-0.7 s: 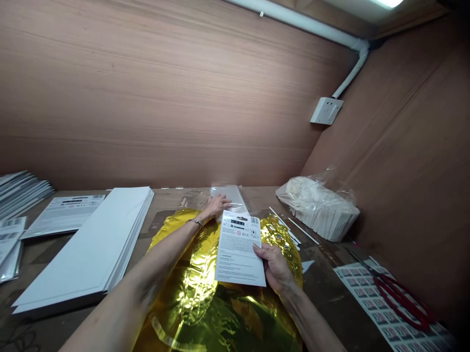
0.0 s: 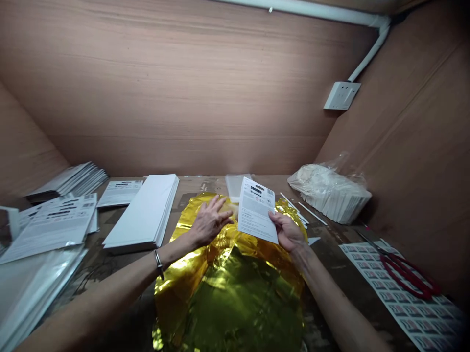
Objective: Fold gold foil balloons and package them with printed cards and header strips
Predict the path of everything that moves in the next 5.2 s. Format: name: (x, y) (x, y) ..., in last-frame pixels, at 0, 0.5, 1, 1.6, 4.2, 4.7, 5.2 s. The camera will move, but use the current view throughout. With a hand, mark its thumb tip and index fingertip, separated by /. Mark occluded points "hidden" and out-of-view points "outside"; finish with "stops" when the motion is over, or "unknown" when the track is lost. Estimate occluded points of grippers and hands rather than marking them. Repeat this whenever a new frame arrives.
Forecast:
printed instruction card: (258, 209) (246, 202) (235, 195) (247, 221) (232, 255) (224, 246) (219, 228)
clear plastic bag: (229, 217) (215, 251) (221, 249) (217, 238) (204, 221) (205, 208) (201, 204)
left hand: (231, 219)/(234, 214) (214, 237)/(207, 217) (204, 216)/(213, 233) (203, 225)/(204, 230) (197, 229)/(197, 240) (210, 234)/(209, 227) (205, 221)/(204, 217)

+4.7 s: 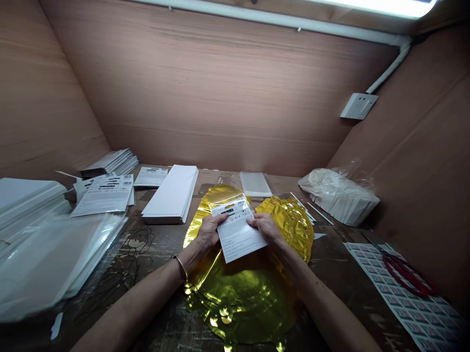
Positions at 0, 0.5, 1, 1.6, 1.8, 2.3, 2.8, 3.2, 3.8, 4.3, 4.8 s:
printed instruction card: (238, 229) (235, 213) (229, 210) (232, 207) (229, 209) (230, 206) stops
clear plastic bag: (225, 195) (222, 191) (228, 203) stops
thin white straw: (320, 213) (320, 213) (320, 213) (320, 213) (320, 213) (320, 213) (320, 213) (320, 213) (328, 211) (275, 211) (257, 230)
left hand: (230, 215)/(229, 210) (227, 204)/(226, 200) (227, 213)/(227, 209) (232, 219)/(233, 213) (230, 222)/(230, 217) (233, 224)/(227, 226) (266, 223)/(261, 235) (326, 217)/(326, 219) (325, 213)/(323, 215) (232, 228)/(234, 212) (231, 220)/(227, 222)
right hand: (245, 221)/(246, 225) (241, 227)/(241, 235) (246, 224)/(249, 217) (234, 217)/(233, 217) (229, 218)/(229, 219) (231, 220)/(230, 220) (253, 219)/(248, 219) (334, 220)/(333, 219) (332, 212)/(326, 214) (292, 217)/(287, 217) (274, 233)/(269, 235)

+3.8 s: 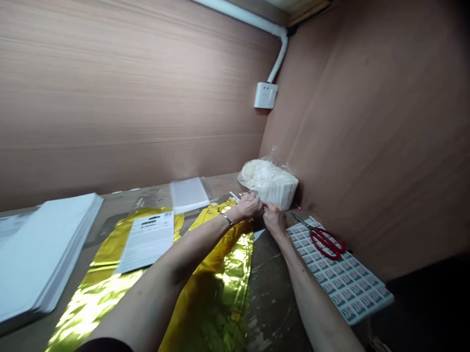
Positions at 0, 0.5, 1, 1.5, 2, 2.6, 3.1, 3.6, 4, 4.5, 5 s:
printed instruction card: (148, 241) (148, 241) (147, 241) (146, 234) (149, 225) (149, 227) (145, 243) (135, 247) (135, 249) (135, 252) (140, 253)
clear plastic bag: (148, 239) (148, 239) (147, 239) (146, 232) (150, 224) (149, 227) (146, 242) (134, 248) (135, 249) (136, 251) (139, 254)
thin white straw: (263, 204) (202, 232) (179, 270) (178, 257) (167, 236) (163, 230) (169, 244) hidden hidden hidden hidden
left hand: (259, 209)/(259, 211) (142, 282)/(149, 252) (142, 269)/(141, 270) (144, 260)/(148, 259) (143, 237)/(145, 238) (147, 238)/(148, 238) (149, 263)/(152, 261) (131, 278)/(138, 275) (135, 277)/(138, 277) (142, 283)/(152, 262) (149, 267)/(166, 250)
right hand: (265, 206)/(261, 208) (218, 236)/(213, 237) (196, 270)/(192, 273) (194, 261)/(191, 263) (184, 244)/(183, 243) (175, 252)/(171, 251) (169, 244)/(175, 243) (162, 275)/(155, 274) (168, 270)/(159, 270) (171, 270)/(162, 276) (174, 276)/(170, 278)

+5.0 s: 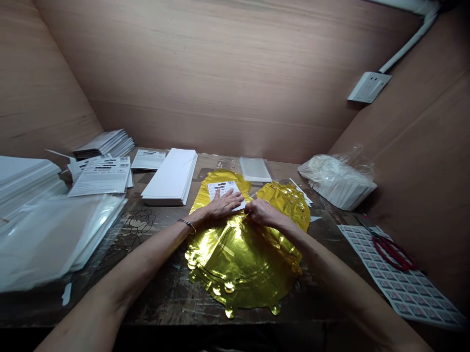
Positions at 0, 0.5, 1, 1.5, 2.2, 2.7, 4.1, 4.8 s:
left hand: (237, 203)/(243, 199) (237, 208)/(243, 203) (236, 204)/(242, 202) (236, 205)/(242, 200) (237, 206)/(242, 199) (237, 207)/(242, 199) (222, 206)/(225, 208) (220, 203)/(223, 206)
right hand: (251, 215)/(247, 216) (256, 209)/(252, 208) (243, 216)/(240, 214) (245, 217)/(243, 214) (244, 215)/(241, 217) (253, 248)/(252, 242) (259, 210)/(250, 203) (241, 204)/(239, 204)

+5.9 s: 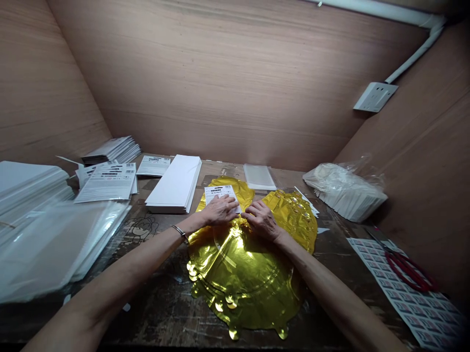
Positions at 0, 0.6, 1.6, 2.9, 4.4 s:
printed instruction card: (222, 199) (224, 200) (225, 204) (136, 153) (136, 153)
clear plastic bag: (222, 199) (224, 200) (225, 204) (136, 153) (136, 153)
left hand: (237, 215)/(236, 210) (242, 214)/(238, 215) (213, 215)/(207, 215) (178, 176)/(175, 169) (171, 184)/(163, 182)
right hand: (246, 217)/(244, 218) (247, 219)/(245, 221) (242, 215)/(248, 212) (250, 213)/(251, 217) (200, 188)/(202, 192)

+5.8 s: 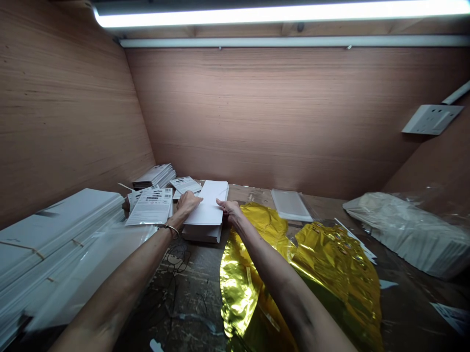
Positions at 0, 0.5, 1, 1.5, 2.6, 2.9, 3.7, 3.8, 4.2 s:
bunch of long white cards: (209, 202) (221, 201) (265, 212) (290, 228) (231, 224) (233, 223) (204, 217) stops
left hand: (202, 200)/(195, 200) (219, 194)/(222, 191) (266, 219)/(267, 211) (290, 225)/(289, 220) (233, 212)/(231, 210) (237, 214)/(234, 210) (204, 211)/(198, 205) (203, 212)/(197, 205) (201, 209)/(196, 206)
right hand: (216, 202)/(220, 204) (233, 208)/(236, 208) (353, 255)/(340, 260) outside (244, 220)/(249, 226) (246, 219)/(250, 225) (216, 211)/(219, 208) unknown

